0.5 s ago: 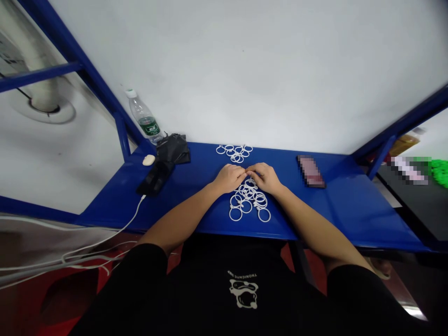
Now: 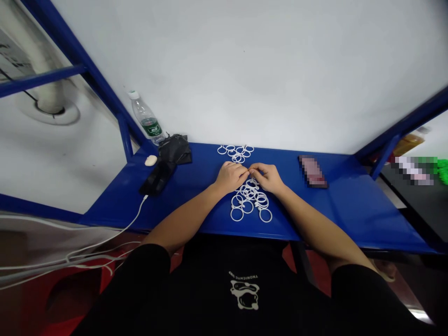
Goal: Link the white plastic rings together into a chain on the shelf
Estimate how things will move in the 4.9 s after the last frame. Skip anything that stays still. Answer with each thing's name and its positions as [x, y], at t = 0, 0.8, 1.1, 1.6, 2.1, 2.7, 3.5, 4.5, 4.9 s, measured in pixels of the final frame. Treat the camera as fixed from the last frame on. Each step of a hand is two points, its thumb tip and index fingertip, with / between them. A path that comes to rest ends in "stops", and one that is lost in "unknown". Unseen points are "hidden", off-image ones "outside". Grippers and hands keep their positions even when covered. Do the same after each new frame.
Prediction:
white plastic ring: [248, 174] [239, 162] [240, 158] [240, 158] [240, 158] [240, 158] hidden hidden hidden
white plastic ring: hidden [249, 173] [249, 165] [250, 167] [247, 171] [247, 171] [241, 160] hidden hidden
left hand: [248, 171]/[245, 175] [237, 167]/[237, 168] [243, 168]/[245, 168] [247, 171]/[249, 170] [247, 169]/[248, 169] [248, 170]/[248, 168] [241, 170]/[244, 160] [245, 167]/[248, 158] [247, 175]/[247, 170]
right hand: [250, 170]/[248, 172] [252, 170]/[250, 170] [253, 169]/[251, 164] [256, 166]/[252, 164] [251, 172]/[244, 167] [250, 171]/[246, 171] [250, 171]/[248, 169] [252, 169]/[250, 170] [253, 168]/[251, 163]

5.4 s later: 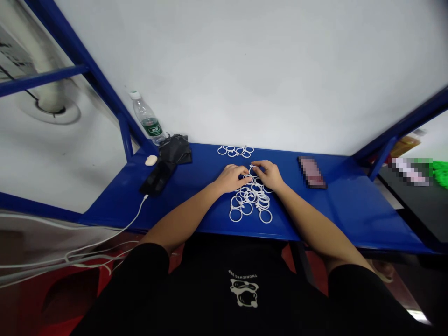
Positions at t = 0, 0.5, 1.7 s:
right hand: [254, 168]/[250, 164] [250, 170]/[250, 170] [248, 175]/[247, 175]

